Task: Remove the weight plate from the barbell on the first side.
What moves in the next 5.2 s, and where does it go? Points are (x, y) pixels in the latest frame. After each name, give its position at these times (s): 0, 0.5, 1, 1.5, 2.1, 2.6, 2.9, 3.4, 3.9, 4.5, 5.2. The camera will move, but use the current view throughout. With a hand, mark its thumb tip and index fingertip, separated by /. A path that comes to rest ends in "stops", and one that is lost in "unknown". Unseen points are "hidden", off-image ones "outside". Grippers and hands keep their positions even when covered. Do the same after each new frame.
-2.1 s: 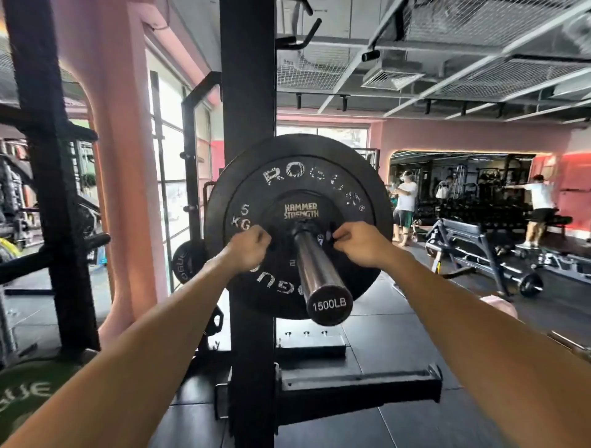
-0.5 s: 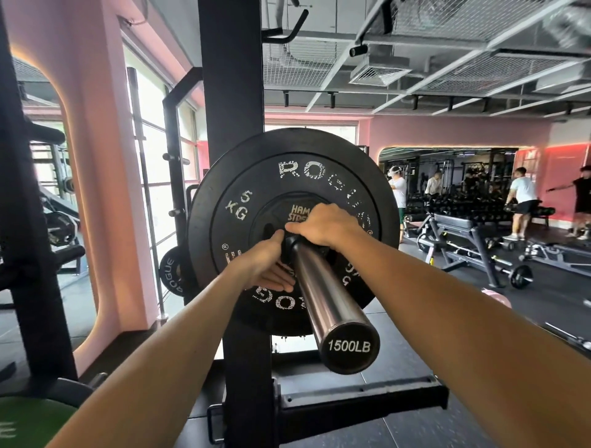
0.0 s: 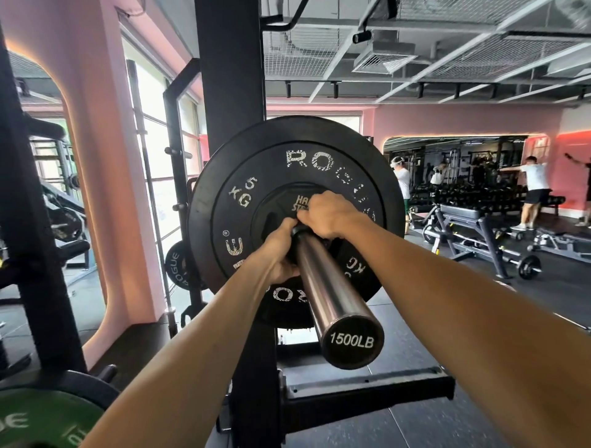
black barbell collar clamp: (303, 237) (309, 237) (325, 266) (415, 408) outside outside (539, 323) (446, 330) (424, 364) stops
left hand: (302, 219)/(316, 236) (297, 225)/(315, 244) (310, 247)/(328, 276) (400, 370)/(454, 427) outside outside (568, 362)/(526, 307) (457, 352)/(438, 321) (428, 379)/(418, 352) (429, 380)/(411, 350) (464, 429)/(439, 388)
right hand: (302, 208)/(313, 213) (332, 214)/(334, 239) (360, 240)/(361, 267) (475, 315)/(484, 383) outside outside (567, 304)/(557, 316) (460, 323)/(460, 329) (435, 358)/(434, 362) (436, 361)/(443, 363) (487, 420)/(481, 391)

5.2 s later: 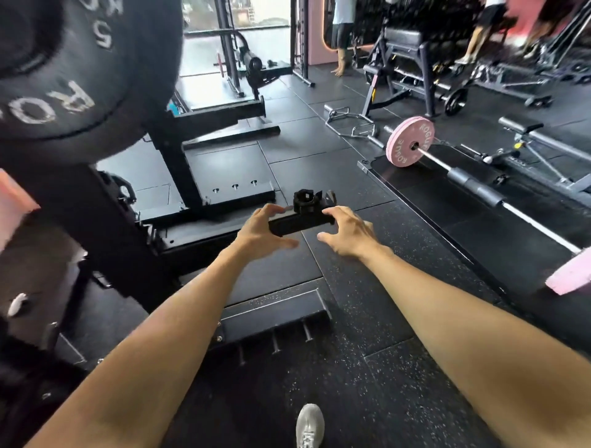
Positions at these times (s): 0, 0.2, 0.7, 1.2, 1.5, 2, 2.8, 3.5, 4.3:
small black 2.5 kg Hammer Strength plate: (14, 23) (14, 23) (14, 23) (14, 23) (14, 23) outside outside hidden hidden
left hand: (296, 247)/(283, 214) (276, 277)/(258, 231) outside unknown
right hand: (318, 235)/(323, 210) (302, 268)/(309, 228) (27, 354)/(68, 215) unknown

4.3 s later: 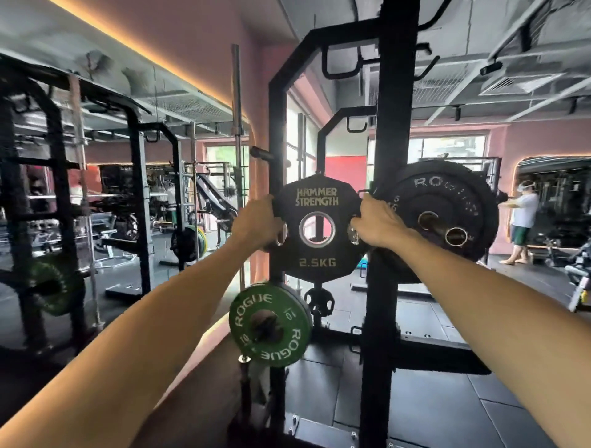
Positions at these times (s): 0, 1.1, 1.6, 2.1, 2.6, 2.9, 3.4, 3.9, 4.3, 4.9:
small black 2.5 kg Hammer Strength plate: (317, 229) (219, 188) (239, 160) (257, 151) (271, 158) stops
left hand: (276, 218)/(273, 209) (194, 178)/(194, 174) (221, 153)/(221, 148) (241, 146)/(241, 142) (257, 151)/(255, 148) (260, 152)/(258, 151) (259, 171)/(256, 167) (267, 197)/(263, 188) (266, 197)/(260, 186) (291, 220)/(284, 204)
right hand: (355, 219)/(359, 210) (240, 180)/(246, 178) (259, 156)/(258, 160) (274, 149)/(277, 150) (284, 153)/(290, 148) (286, 154)/(292, 149) (282, 171)/(292, 170) (284, 199)/(295, 188) (288, 200)/(302, 186) (323, 221)/(343, 200)

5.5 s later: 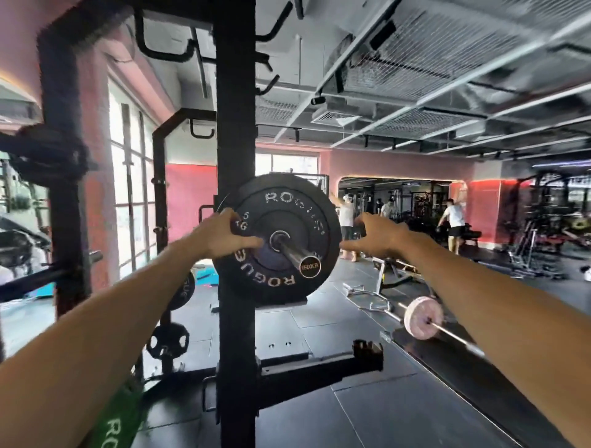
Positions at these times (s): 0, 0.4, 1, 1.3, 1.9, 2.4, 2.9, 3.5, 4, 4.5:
large black 5 kg Rogue bumper plate: (279, 238) (279, 238) (278, 240) (278, 241) (292, 252) (302, 268) (162, 285) outside outside outside
left hand: (265, 241)/(244, 221) (267, 236)/(233, 216) (253, 225)/(224, 207) (251, 226)/(226, 210) (254, 233)/(221, 211) (250, 238)/(216, 213) (3, 251)/outside outside outside outside
right hand: (338, 245)/(356, 220) (338, 233)/(350, 216) (311, 227)/(328, 207) (311, 225)/(327, 214) (338, 236)/(344, 221) (370, 245)/(372, 227) (247, 254)/(266, 230) outside/(50, 247) (2, 261)/(53, 249) (17, 263)/(74, 254)

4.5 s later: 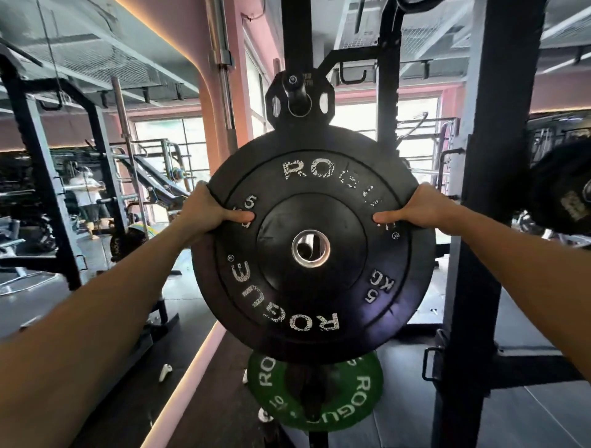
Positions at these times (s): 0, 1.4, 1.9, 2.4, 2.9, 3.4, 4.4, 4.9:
large black 5 kg Rogue bumper plate: (311, 247) (307, 226) (305, 232) stops
left hand: (255, 218)/(237, 196) (274, 213)/(246, 199) (280, 227)/(263, 211) (307, 240)/(284, 230) (424, 316)/(362, 280) outside outside outside/(570, 160)
right hand: (372, 222)/(390, 212) (340, 214)/(371, 199) (351, 222)/(360, 195) (370, 240)/(374, 214) (511, 313)/(485, 248) outside outside outside

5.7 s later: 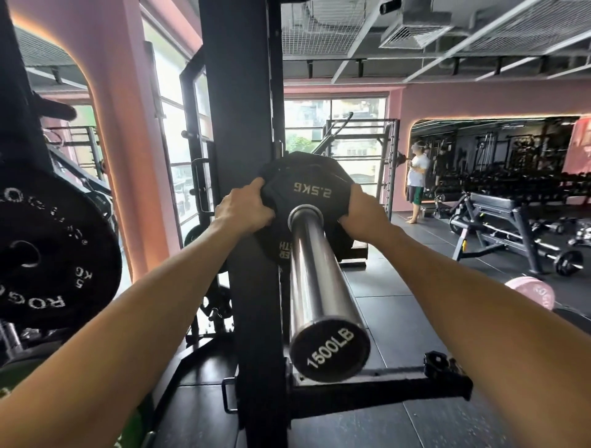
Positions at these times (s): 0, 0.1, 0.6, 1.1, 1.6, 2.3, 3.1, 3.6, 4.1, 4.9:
small black 2.5 kg Hammer Strength plate: (306, 217) (307, 223) (320, 286) (45, 442) hidden outside outside outside outside outside
left hand: (268, 210)/(265, 197) (264, 208)/(262, 197) (229, 266)/(209, 243) unknown
right hand: (345, 218)/(350, 196) (349, 225)/(356, 204) (413, 301)/(417, 256) unknown

